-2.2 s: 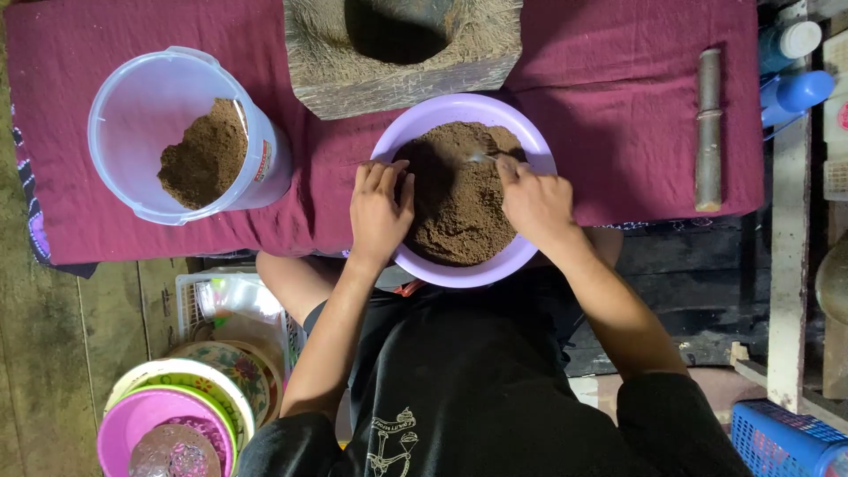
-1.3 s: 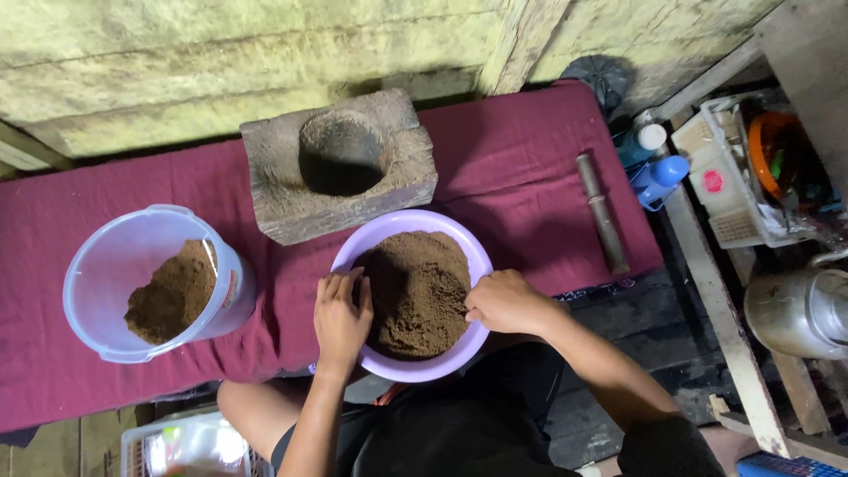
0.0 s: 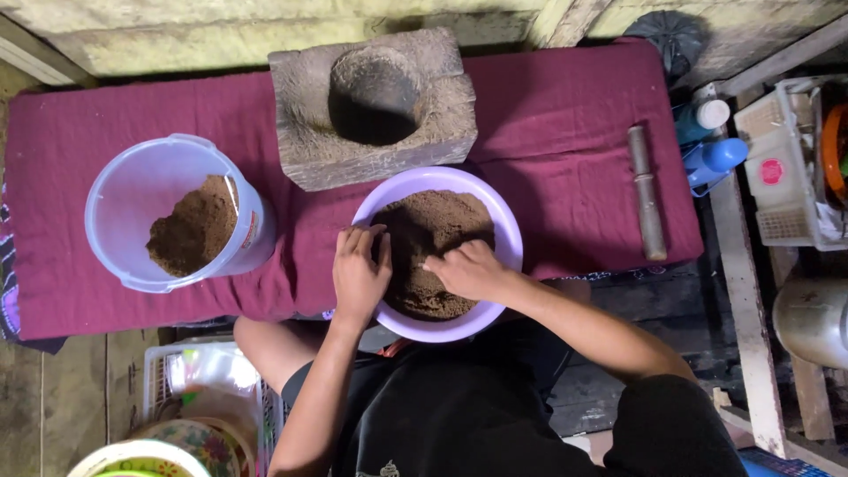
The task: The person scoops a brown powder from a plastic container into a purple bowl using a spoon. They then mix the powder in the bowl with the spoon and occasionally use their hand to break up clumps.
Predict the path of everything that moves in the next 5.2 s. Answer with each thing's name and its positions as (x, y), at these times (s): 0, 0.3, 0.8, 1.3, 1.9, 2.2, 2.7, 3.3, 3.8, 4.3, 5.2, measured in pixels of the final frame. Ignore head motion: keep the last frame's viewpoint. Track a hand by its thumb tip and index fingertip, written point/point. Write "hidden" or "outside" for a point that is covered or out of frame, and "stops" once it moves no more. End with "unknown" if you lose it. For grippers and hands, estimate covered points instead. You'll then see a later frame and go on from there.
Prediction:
metal spoon: (424, 265) (423, 243) (464, 220) (490, 243) (476, 265) (468, 279) (474, 280) (469, 277) stops
left hand: (385, 237)/(384, 230) (385, 238)/(383, 232) (383, 240)/(382, 233) (384, 241)/(383, 233) (392, 242)/(385, 232) (430, 235)/(427, 223) (483, 248)/(482, 226) (444, 228)/(439, 224) (410, 227)/(409, 220) (439, 239)/(433, 233) (396, 132)/(394, 130)
right hand: (435, 267)/(435, 269) (436, 247)/(444, 254) (473, 227)/(475, 242) (500, 253)/(504, 270) (490, 275)/(498, 281) (485, 291)/(497, 291) (487, 291)/(495, 286) (486, 291)/(495, 288) stops

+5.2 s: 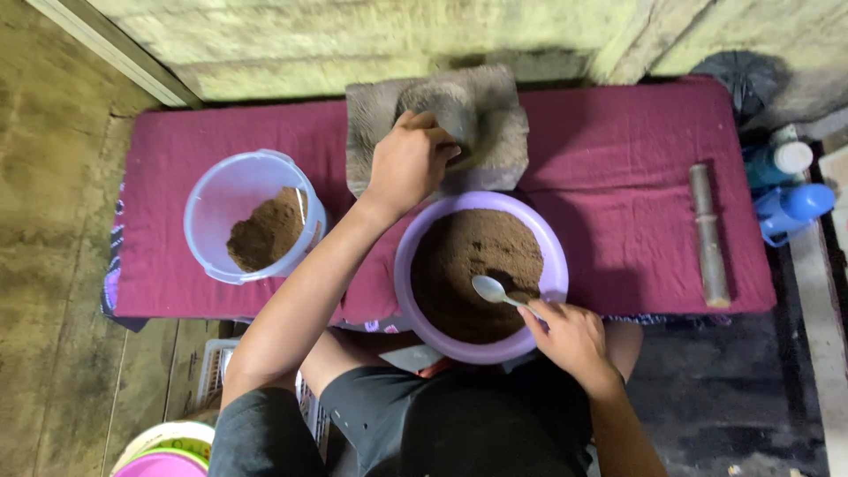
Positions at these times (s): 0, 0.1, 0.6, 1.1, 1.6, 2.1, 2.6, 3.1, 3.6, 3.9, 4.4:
metal spoon: (506, 298) (507, 297) (510, 287) (509, 287) (507, 284) (520, 274) (522, 235) (488, 275) (507, 309) (481, 295) (507, 249)
left hand: (451, 152)/(450, 150) (447, 141)/(446, 139) (433, 119)/(436, 125) (438, 133)/(433, 123) (422, 125)/(444, 124) (453, 253)/(444, 251) (445, 277)/(442, 275) (435, 268)/(430, 260) stops
right hand: (521, 315)/(529, 309) (521, 315)/(530, 309) (527, 299)/(537, 297) (524, 300)/(534, 294) (522, 297)/(532, 295) (539, 299)/(538, 287) (535, 264)/(530, 236) (515, 289)/(493, 275) (547, 315)/(512, 306) (509, 297)/(479, 289) (520, 274)/(514, 259)

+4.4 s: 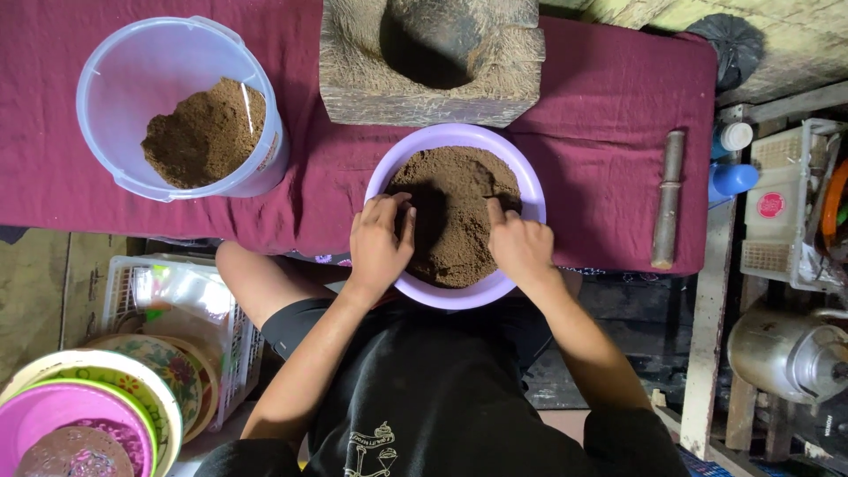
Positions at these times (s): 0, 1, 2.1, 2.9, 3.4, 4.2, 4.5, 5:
metal spoon: (489, 195) (484, 229) (517, 209) stops
left hand: (410, 211)/(408, 203) (415, 211)/(411, 206) (451, 210)/(446, 197) (467, 198)/(457, 198) (472, 85)/(464, 88) (444, 36)/(431, 41) (437, 30)/(425, 40) (445, 38)/(421, 38)
right hand: (499, 224)/(494, 207) (485, 239)/(492, 248) (533, 233)/(533, 229) (531, 239)/(530, 234) (532, 238)/(532, 233) (534, 239)/(534, 229) (533, 241)/(534, 228) (528, 242)/(528, 229)

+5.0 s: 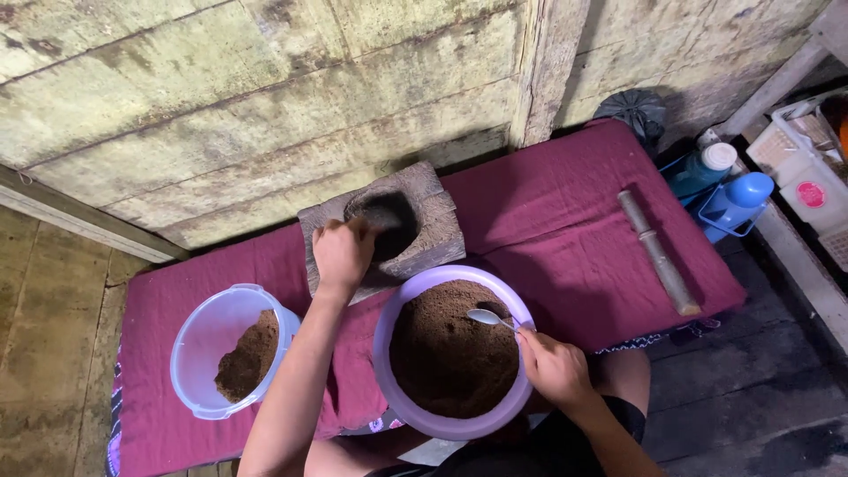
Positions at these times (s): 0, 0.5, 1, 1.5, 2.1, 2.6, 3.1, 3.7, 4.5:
metal spoon: (501, 322) (502, 324) (502, 310) (482, 294) (454, 335) (473, 293) (441, 322) (486, 294) (464, 336)
left hand: (381, 228)/(367, 235) (369, 268)/(377, 243) (400, 368)/(402, 357) (399, 365)/(396, 359) (393, 366)/(388, 357) (359, 379)/(360, 352) (356, 382)/(359, 354) (358, 378)/(359, 351) (404, 365)/(384, 349)
right hand: (522, 342)/(519, 330) (523, 346)/(520, 332) (525, 331)/(522, 319) (510, 324)/(505, 307) (481, 344)/(461, 334) (516, 314)/(490, 300) (469, 323)/(448, 322) (515, 311)/(506, 299) (485, 336)/(478, 342)

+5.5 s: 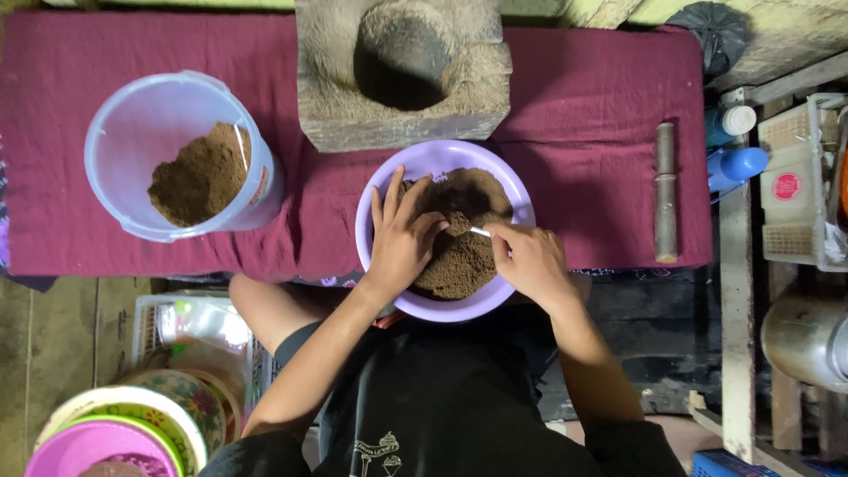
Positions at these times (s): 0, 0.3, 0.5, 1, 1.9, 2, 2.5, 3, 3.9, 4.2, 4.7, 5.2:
metal spoon: (474, 229) (484, 239) (487, 241) (490, 241) (466, 256) (460, 255) (495, 207) (492, 222) stops
left hand: (449, 222)/(443, 218) (440, 178)/(430, 174) (425, 105)/(421, 113) (408, 49)/(408, 51) (407, 200)/(401, 202) (401, 224)/(397, 226) (382, 239)/(377, 224) (386, 237)/(381, 224) (388, 237)/(381, 222) (388, 239)/(380, 223) (380, 242)/(377, 226) (375, 242)/(373, 223)
right hand: (495, 237)/(483, 237) (506, 251)/(495, 243) (514, 256)/(497, 240) (517, 263)/(505, 244) (506, 269)/(482, 263) (497, 268)/(471, 258) (519, 228)/(513, 214) (519, 235)/(513, 230) (452, 268)/(459, 267) (453, 255)/(462, 257) (444, 87)/(451, 84) (416, 58)/(415, 42)

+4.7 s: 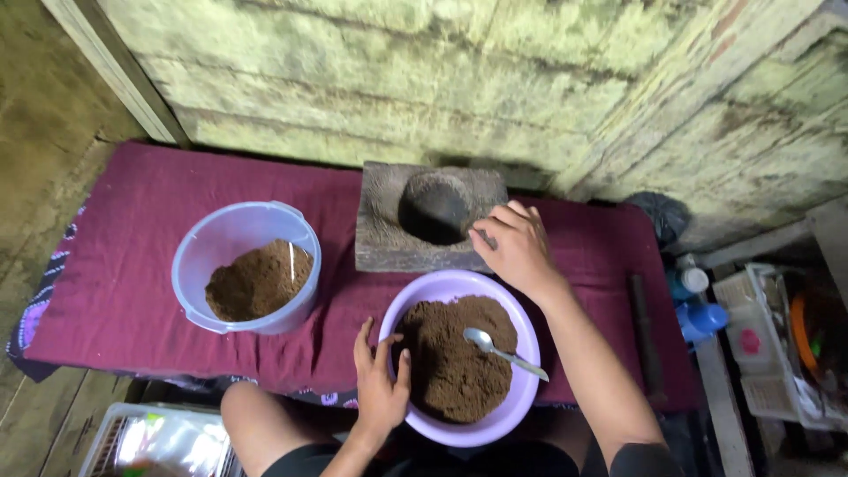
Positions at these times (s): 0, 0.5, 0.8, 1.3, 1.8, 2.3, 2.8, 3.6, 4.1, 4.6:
metal spoon: (502, 352) (502, 352) (502, 352) (495, 343) (495, 336) (472, 311) (460, 347) (511, 304) (468, 333) (488, 384)
right hand: (471, 233)/(476, 232) (445, 211)/(444, 201) (450, 213)/(449, 212) (497, 339)/(495, 327) (514, 360)/(497, 336) (477, 326)/(480, 323) (487, 355)/(472, 353) (520, 329)/(516, 325) (472, 358)/(465, 345) (513, 394)/(509, 395)

